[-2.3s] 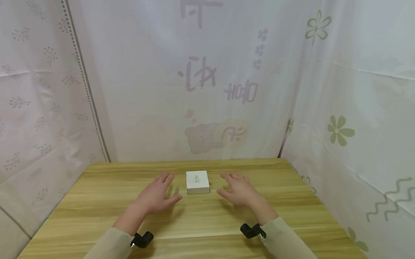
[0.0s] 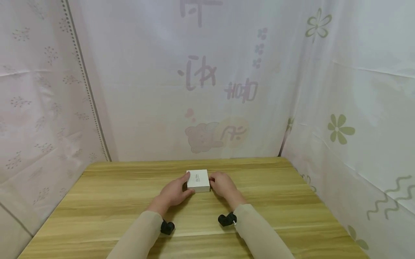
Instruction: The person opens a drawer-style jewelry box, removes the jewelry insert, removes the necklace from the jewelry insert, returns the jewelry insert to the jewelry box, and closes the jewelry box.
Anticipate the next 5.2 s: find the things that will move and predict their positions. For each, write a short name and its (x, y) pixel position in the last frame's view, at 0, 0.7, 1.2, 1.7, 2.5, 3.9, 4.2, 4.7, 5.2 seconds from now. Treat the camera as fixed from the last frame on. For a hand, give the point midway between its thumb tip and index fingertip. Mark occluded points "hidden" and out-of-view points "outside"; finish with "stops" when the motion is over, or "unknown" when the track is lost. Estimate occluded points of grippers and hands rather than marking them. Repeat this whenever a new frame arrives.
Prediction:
right hand: (216, 182) (219, 182) (219, 182) (219, 181) (220, 181) (223, 181) (224, 180) (227, 180) (229, 181)

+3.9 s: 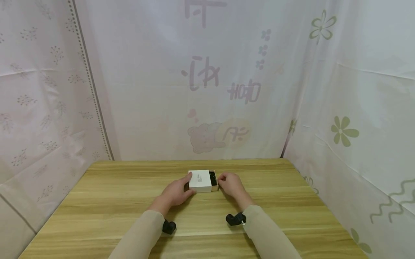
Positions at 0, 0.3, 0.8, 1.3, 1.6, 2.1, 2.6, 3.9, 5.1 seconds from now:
right hand: (225, 181) (226, 181) (229, 181) (231, 181) (232, 181) (233, 181) (235, 181) (236, 181) (232, 173)

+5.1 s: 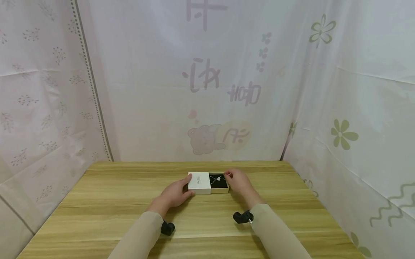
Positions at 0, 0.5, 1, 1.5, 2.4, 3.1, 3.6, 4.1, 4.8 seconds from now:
black square jewelry insert: (218, 181) (218, 181) (216, 181) (216, 181) (217, 180) (217, 179) (218, 178) (222, 175) (222, 167)
silver pendant necklace: (217, 179) (217, 179) (217, 179) (217, 179) (216, 178) (216, 177) (216, 176) (220, 173) (221, 165)
right hand: (232, 175) (229, 176) (229, 180) (229, 179) (228, 176) (229, 178) (231, 176) (236, 173) (236, 165)

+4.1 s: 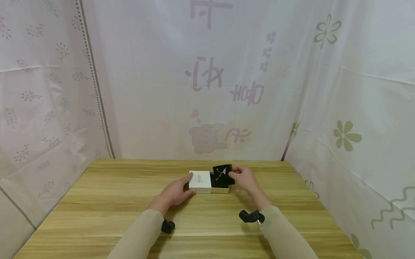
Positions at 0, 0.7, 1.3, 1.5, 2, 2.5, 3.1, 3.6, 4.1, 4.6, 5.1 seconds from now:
black square jewelry insert: (223, 175) (224, 166) (221, 160) (220, 157) (216, 155) (212, 155) (206, 157) stops
silver pendant necklace: (222, 173) (222, 164) (221, 157) (219, 154) (215, 153) (211, 153) (206, 155) stops
left hand: (201, 182) (201, 182) (201, 182) (201, 182) (201, 182) (201, 182) (201, 182) (197, 172) (195, 156) (198, 149) (207, 154)
right hand: (237, 173) (238, 164) (236, 158) (235, 156) (231, 153) (227, 154) (222, 155) stops

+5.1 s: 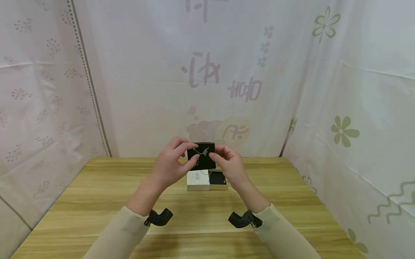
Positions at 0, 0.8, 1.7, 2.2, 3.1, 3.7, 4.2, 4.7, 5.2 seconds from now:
black square jewelry insert: (202, 157) (203, 157) (204, 158) (204, 157) (203, 158) (203, 160) (203, 162) (204, 165) (204, 168)
silver pendant necklace: (202, 153) (203, 153) (204, 151) (203, 148) (202, 144) (203, 138) (202, 133) (200, 129) (196, 126)
left hand: (204, 152) (210, 155) (208, 153) (208, 150) (207, 142) (207, 137) (205, 132) (203, 126) (199, 122)
right hand: (218, 154) (216, 154) (218, 155) (218, 155) (220, 156) (220, 157) (220, 159) (221, 162) (221, 164)

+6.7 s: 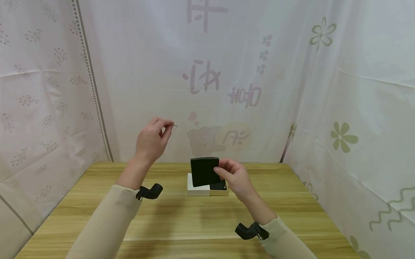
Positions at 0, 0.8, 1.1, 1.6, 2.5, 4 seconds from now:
silver pendant necklace: (176, 129) (168, 133) (163, 135) (152, 140) (139, 153) (137, 184)
left hand: (180, 126) (173, 128) (168, 130) (157, 133) (141, 148) (142, 175)

